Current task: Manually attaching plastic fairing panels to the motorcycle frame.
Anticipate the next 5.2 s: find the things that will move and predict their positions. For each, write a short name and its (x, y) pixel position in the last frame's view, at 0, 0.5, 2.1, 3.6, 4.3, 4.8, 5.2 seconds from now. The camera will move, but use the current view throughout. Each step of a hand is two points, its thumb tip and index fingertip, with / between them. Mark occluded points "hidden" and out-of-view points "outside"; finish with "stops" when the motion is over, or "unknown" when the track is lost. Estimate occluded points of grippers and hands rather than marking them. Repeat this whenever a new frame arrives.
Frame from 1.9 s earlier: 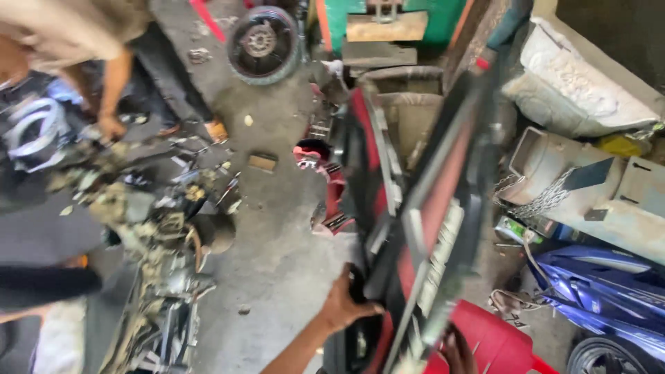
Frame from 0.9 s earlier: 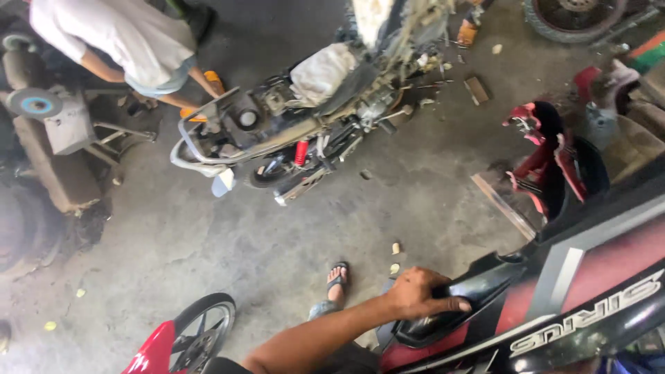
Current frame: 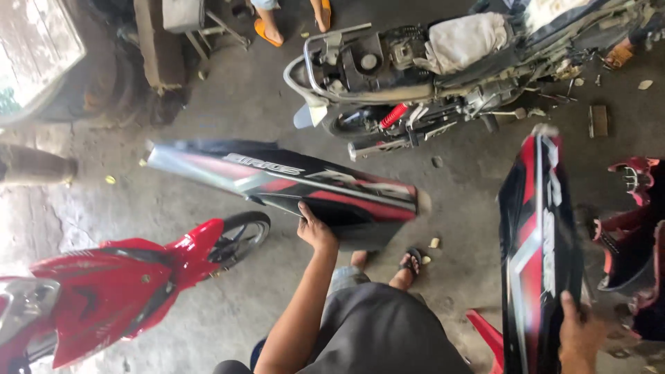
black and red Sirius side fairing: (296, 187) (325, 210) (304, 219) (424, 162) (406, 120) (405, 115) (406, 113)
black and red Sirius side fairing: (540, 260) (562, 229) (493, 212) (485, 166) stops
left hand: (301, 205)/(316, 207) (315, 230)/(327, 224) (337, 246)/(342, 235) (342, 174)/(342, 171) (351, 125)/(351, 123) (353, 117)/(352, 113) (360, 113)/(358, 110)
right hand: (564, 296)/(571, 306) (601, 281)/(600, 288) (506, 235)/(503, 252) (560, 122)/(532, 131) (480, 93)/(465, 100) (466, 95)/(461, 100) (468, 95)/(466, 100)

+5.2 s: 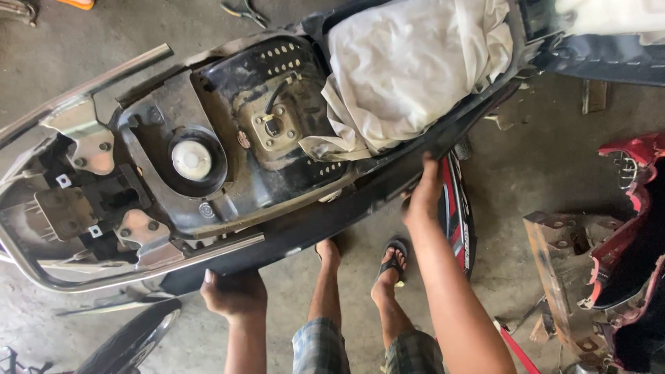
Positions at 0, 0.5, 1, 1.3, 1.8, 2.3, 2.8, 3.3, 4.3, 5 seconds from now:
black and red Sirius side fairing: (312, 223) (312, 218) (298, 224) (303, 224) (286, 224) (256, 236) (293, 222) (228, 222) (320, 212) (332, 176)
left hand: (207, 272)/(213, 238) (194, 266)/(205, 234) (205, 263)/(210, 251) (192, 270)/(193, 249) (154, 268)/(173, 242) (110, 277)/(115, 252) (56, 292)/outside (61, 272)/(19, 238) (232, 223)/(220, 167) (289, 230)/(270, 169)
right hand: (423, 156)/(421, 149) (425, 149)/(415, 147) (413, 167)/(388, 157) (410, 166)/(388, 165) (381, 185)/(373, 169) (331, 194)/(317, 167) (331, 192)/(316, 166) (339, 186)/(325, 168) (368, 188)/(342, 176) (380, 170)/(356, 159)

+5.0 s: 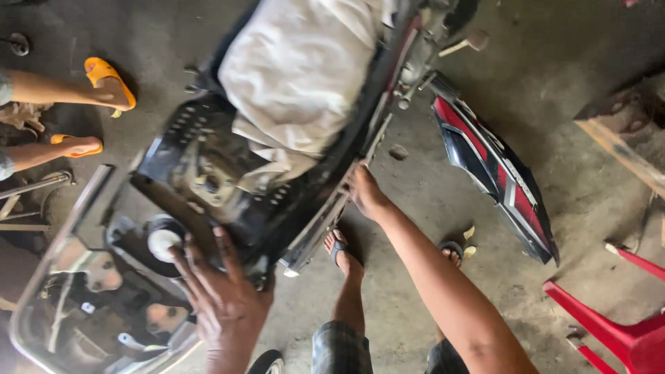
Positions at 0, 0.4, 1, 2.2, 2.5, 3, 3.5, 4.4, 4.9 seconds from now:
black and red Sirius side fairing: (327, 187) (324, 184) (291, 185) (274, 185) (276, 185) (275, 184) (282, 181) stops
left hand: (276, 268)/(218, 227) (274, 268)/(215, 226) (329, 230)/(297, 226) (323, 211)/(304, 206) (323, 217)/(305, 213) (320, 215)/(308, 214) (322, 217)/(301, 214) (320, 224)/(293, 222) (327, 205)/(296, 207)
right hand: (366, 159)/(344, 158) (363, 144)/(352, 139) (361, 133)/(348, 134) (354, 151)/(337, 143) (346, 155)/(334, 139) (348, 157)/(334, 133) (351, 158)/(332, 143) (365, 142)/(351, 149) (365, 148)/(340, 135)

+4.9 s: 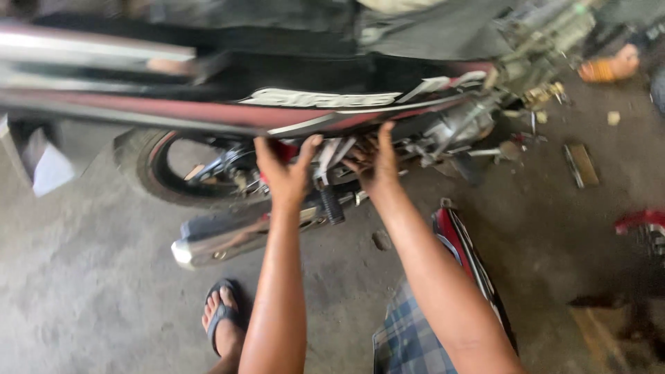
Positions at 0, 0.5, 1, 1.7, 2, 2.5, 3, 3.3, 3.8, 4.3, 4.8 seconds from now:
black and red Sirius side fairing: (291, 91) (296, 93) (337, 89) (303, 86) (266, 100) (280, 96) (270, 97) (276, 98) (280, 98) (292, 95) (296, 90)
left hand: (320, 140)/(281, 123) (310, 141)/(253, 123) (338, 144)/(288, 117) (306, 145)/(249, 132) (291, 147)/(251, 131) (320, 135)/(299, 131) (314, 140)/(283, 121) (309, 137)/(277, 120) (307, 136)/(279, 126) (320, 148)/(276, 125) (320, 142)/(274, 124)
right hand: (391, 127)/(362, 128) (453, 144)/(454, 146) (473, 103)/(492, 92) (473, 97)/(489, 82) (467, 107)/(486, 87) (425, 129)/(473, 91) (332, 138)/(354, 20) (328, 137)/(354, 25) (328, 130)/(358, 28) (348, 136)/(362, 38) (352, 133)/(358, 45)

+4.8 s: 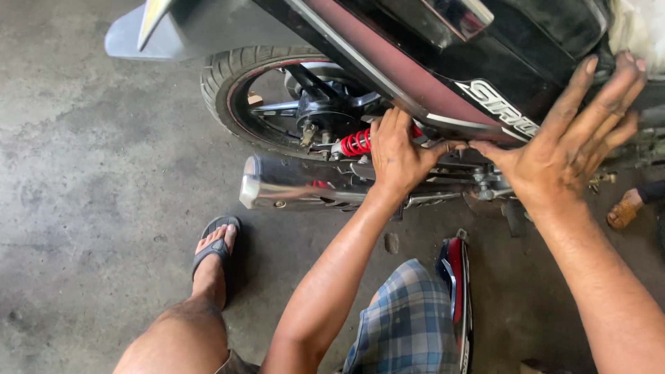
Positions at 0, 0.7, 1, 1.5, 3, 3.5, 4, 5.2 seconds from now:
black and red Sirius side fairing: (468, 83) (472, 73) (477, 80) (496, 68) (473, 139) (473, 135) (505, 105) (441, 102)
left hand: (460, 147)/(423, 106) (454, 143)/(419, 109) (453, 145)/(418, 107) (465, 156)/(439, 141) (465, 156)/(464, 140) (470, 144)/(467, 130) (466, 151)/(449, 122) (429, 122)/(435, 116)
right hand: (485, 150)/(588, 76) (478, 149)/(591, 72) (480, 153)/(592, 72) (515, 160)/(578, 134) unknown

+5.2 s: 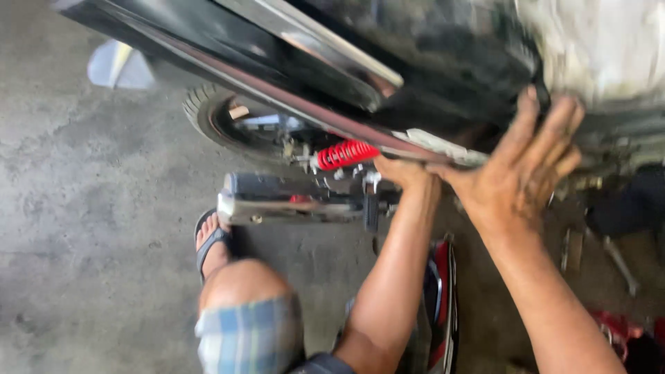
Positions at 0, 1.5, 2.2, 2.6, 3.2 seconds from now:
black and red Sirius side fairing: (395, 119) (393, 108) (390, 107) (398, 112) (357, 111)
left hand: (390, 135)/(398, 129) (372, 139)/(381, 127) (373, 130)/(383, 114) (381, 154)/(328, 136) (386, 149)/(361, 123)
right hand: (436, 162)/(540, 97) (442, 170)/(567, 110) (459, 175)/(573, 89) (454, 173)/(559, 87) (569, 208)/(564, 194)

